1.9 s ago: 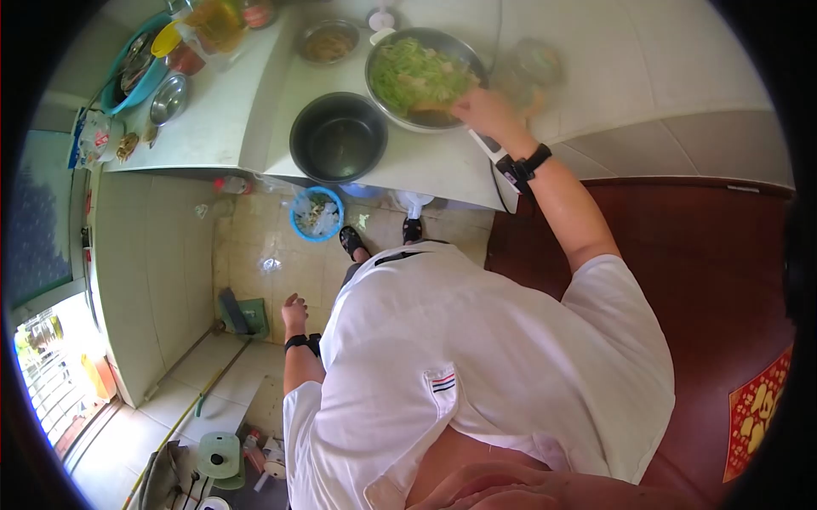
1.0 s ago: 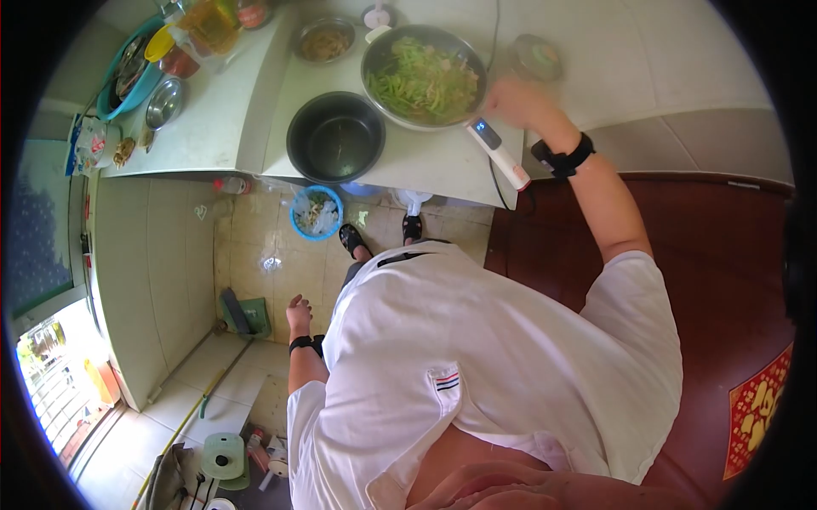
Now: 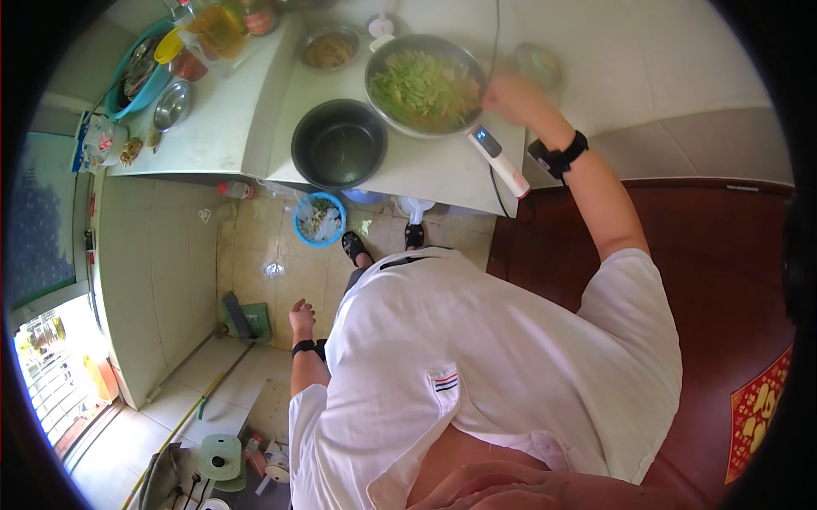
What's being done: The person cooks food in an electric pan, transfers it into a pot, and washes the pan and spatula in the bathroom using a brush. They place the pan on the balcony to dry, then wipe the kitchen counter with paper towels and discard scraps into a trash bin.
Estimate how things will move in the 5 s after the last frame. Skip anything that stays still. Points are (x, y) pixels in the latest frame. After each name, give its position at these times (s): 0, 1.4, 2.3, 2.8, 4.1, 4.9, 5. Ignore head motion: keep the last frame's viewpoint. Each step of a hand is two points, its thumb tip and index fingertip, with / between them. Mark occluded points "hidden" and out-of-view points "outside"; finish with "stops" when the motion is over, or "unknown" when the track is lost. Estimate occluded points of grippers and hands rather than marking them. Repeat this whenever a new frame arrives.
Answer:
wooden spatula: (472, 99) (432, 70) (440, 93) (454, 91) (442, 91) (473, 89) (458, 82)
metal pot with black interior: (340, 144) (340, 144) (340, 144) (340, 144) (329, 146) (184, 289) (174, 309)
left hand: (307, 303)/(303, 297) (300, 301)/(298, 294) (301, 298)/(298, 291) (304, 302)/(303, 296) (317, 166)/(315, 176) (198, 313)/(170, 330) (190, 328)/(165, 348)
right hand: (487, 103)/(496, 108) (445, 76)/(453, 81) (456, 98)/(460, 100) (473, 98)/(479, 98) (466, 94)/(468, 94) (493, 88)/(499, 85) (477, 83)/(480, 78)

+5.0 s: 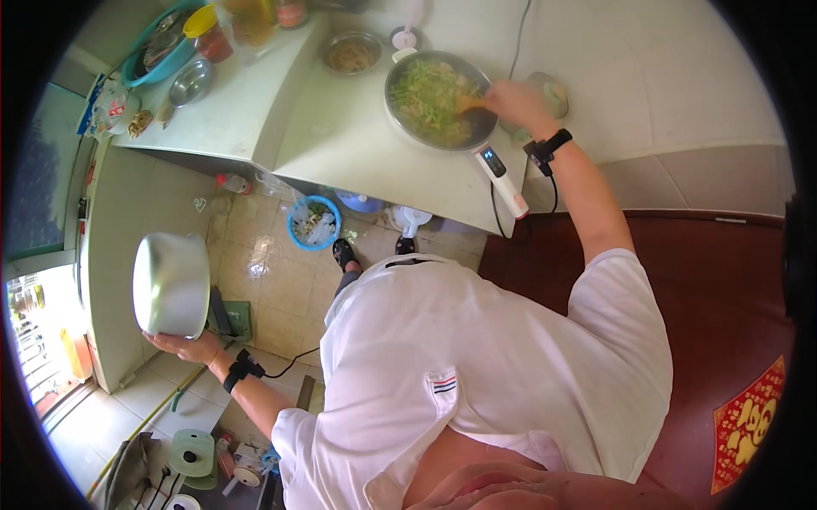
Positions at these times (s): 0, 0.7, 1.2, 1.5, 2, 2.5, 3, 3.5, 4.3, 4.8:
wooden spatula: (475, 102) (466, 93) (461, 85) (448, 87) (473, 97) (480, 107) (484, 128) (472, 134) (496, 135) (488, 138)
metal pot with black interior: (172, 286) (142, 328) (123, 310) (108, 301) (101, 286) (97, 248) (285, 168) (340, 150) (350, 162) (343, 141)
left hand: (180, 312)/(152, 329) (157, 344)/(139, 375) (143, 323)/(122, 361) (131, 315)/(107, 354) (123, 297)/(94, 339) (104, 267)/(76, 296) (246, 200)/(241, 172) (313, 184)/(320, 171) (322, 191)/(333, 192) (316, 167)/(323, 177)
right hand: (492, 105)/(495, 101) (475, 97)/(475, 94) (468, 93)/(465, 87) (464, 97)/(454, 89) (486, 110)/(474, 97) (496, 132)/(487, 118) (488, 152)/(485, 154) (471, 171)/(474, 173) (500, 158)/(508, 151) (492, 159)/(500, 153)

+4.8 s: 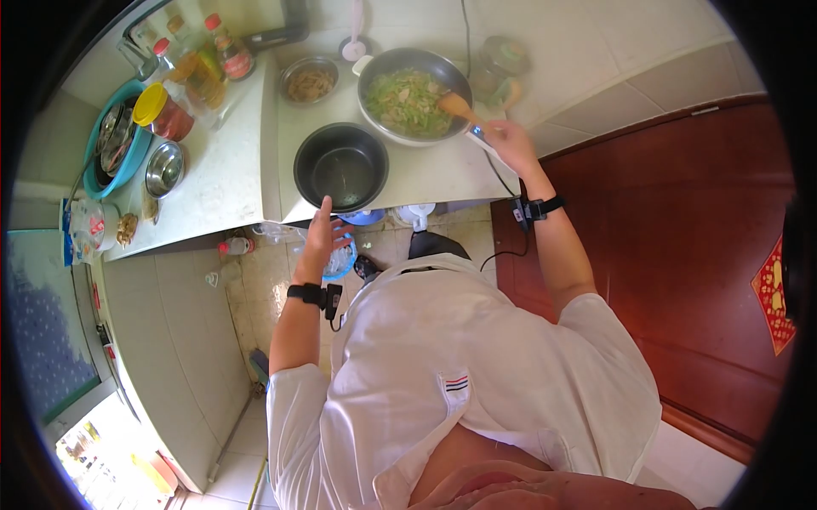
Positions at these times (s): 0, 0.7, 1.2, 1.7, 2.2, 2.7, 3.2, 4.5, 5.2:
wooden spatula: (467, 113) (448, 127) (465, 126) (475, 123) (446, 121) stops
left hand: (330, 201)/(335, 207) (324, 302)/(315, 299) (341, 331)/(335, 327) (352, 307)/(344, 304) (355, 309)/(348, 306) (346, 306)/(339, 302) (341, 287)/(333, 282) (348, 293)/(341, 289) (349, 296)/(342, 293)
right hand: (485, 134)/(489, 125) (468, 150)/(469, 139) (492, 145)/(490, 135) (509, 139)/(505, 132) (480, 152)/(476, 136) (505, 195)/(502, 193) (518, 285)/(521, 290) (508, 233)/(506, 239) (510, 242)/(510, 248)

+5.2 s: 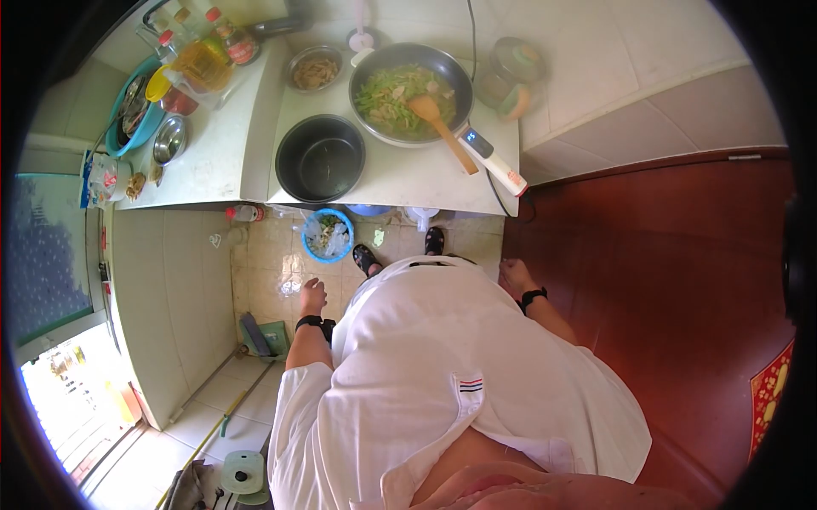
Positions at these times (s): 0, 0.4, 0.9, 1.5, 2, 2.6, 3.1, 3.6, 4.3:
black power cord: (475, 46) (475, 46) (475, 46) (475, 46) (475, 46) (477, 33) (480, 35) (619, 145) (485, 208)
left hand: (322, 283)/(318, 279) (320, 279)/(317, 274) (321, 281)/(318, 276) (320, 282)/(318, 277) (303, 287)/(300, 280) (315, 340)/(317, 338) (300, 318)/(296, 313) (356, 257)/(357, 245) (498, 152)/(492, 160)
right hand: (499, 264)/(499, 270) (496, 263)/(496, 267) (496, 263)/(496, 270) (496, 265)/(495, 270) (541, 73)/(554, 91) outside outside (743, 155)/(730, 142) (528, 210)/(522, 218)

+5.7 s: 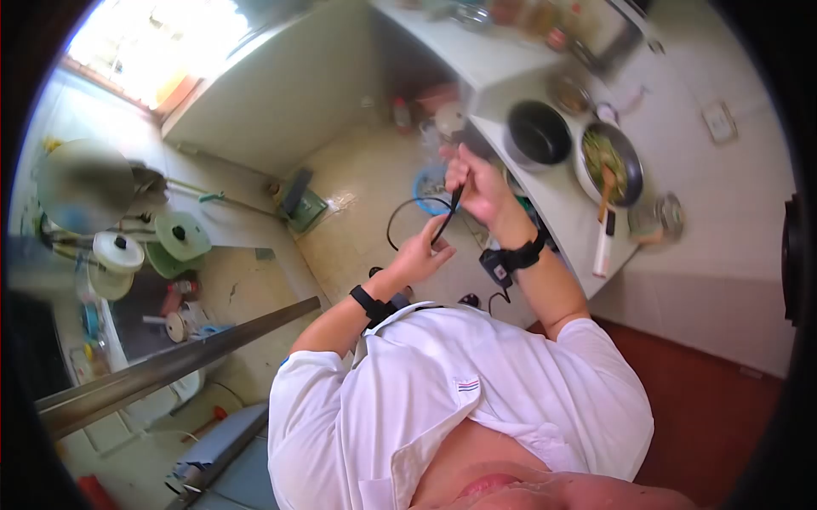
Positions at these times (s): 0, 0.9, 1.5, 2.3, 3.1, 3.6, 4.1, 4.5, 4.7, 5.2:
metal pot with black interior: (537, 135) (537, 135) (537, 135) (537, 135) (537, 135) (537, 135) (537, 135) (537, 135) (537, 135) (543, 151)
electric pan with white handle: (609, 166) (609, 166) (609, 166) (609, 166) (609, 166) (609, 166) (609, 166) (609, 169) (612, 171) (625, 160)
black power cord: (440, 227) (122, 129) (34, 177) (35, 191) (35, 190) (37, 200) hidden hidden hidden hidden
left hand: (453, 246)/(449, 226) (138, 171)/(136, 171) (38, 248)/(32, 251) (46, 252)/(42, 254) (92, 170)/(87, 170) (171, 162)/(169, 158) (398, 154)/(401, 155) (574, 223)/(569, 227) (541, 203)/(529, 207) (510, 167)/(509, 165)
right hand: (464, 144)/(444, 153) (149, 76)/(147, 83) unknown

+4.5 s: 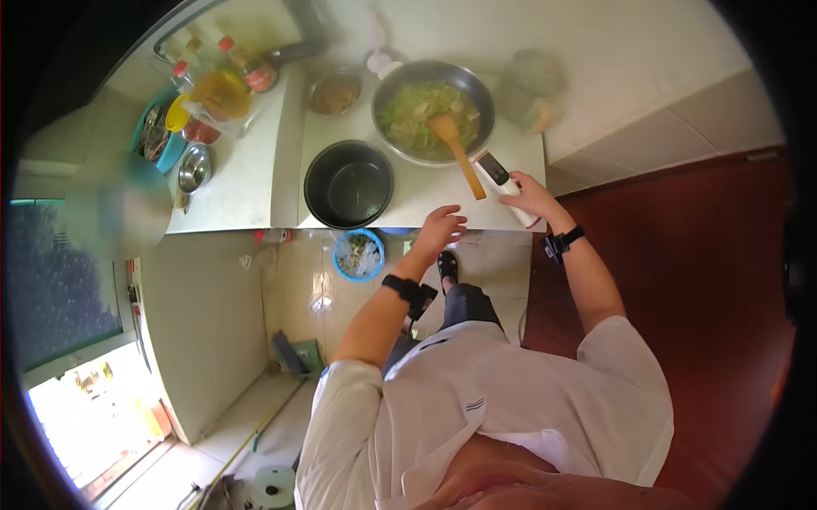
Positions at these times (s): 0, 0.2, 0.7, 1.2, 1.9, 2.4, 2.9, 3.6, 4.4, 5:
wooden spatula: (456, 149) (456, 149) (456, 149) (456, 149) (456, 149) (456, 149) (456, 149) (499, 97) (511, 111) (510, 130)
metal pot with black interior: (349, 185) (349, 185) (366, 185) (465, 176) (465, 176) (472, 166) (480, 172) stops
electric pan with white handle: (433, 113) (438, 109) (433, 101) (419, 94) (356, 162) (362, 158) (354, 138) (411, 114) (436, 105) (441, 106)
left hand: (454, 214)/(456, 210) (414, 221)/(413, 222) (363, 222)/(361, 214) (434, 214)/(430, 203) (405, 246)/(399, 239) (401, 250)/(395, 244) (382, 244)/(379, 234) (384, 236)/(381, 224) (391, 220)/(386, 206) (391, 216)/(384, 198)
right hand: (500, 198)/(506, 179) (499, 199)/(502, 191) (499, 210)/(502, 199) (475, 235)/(480, 219) (380, 267)/(396, 250) (497, 193)/(502, 198) (363, 254)/(357, 222) (554, 146)/(549, 132) (575, 161)/(561, 146) (564, 177)/(551, 162)

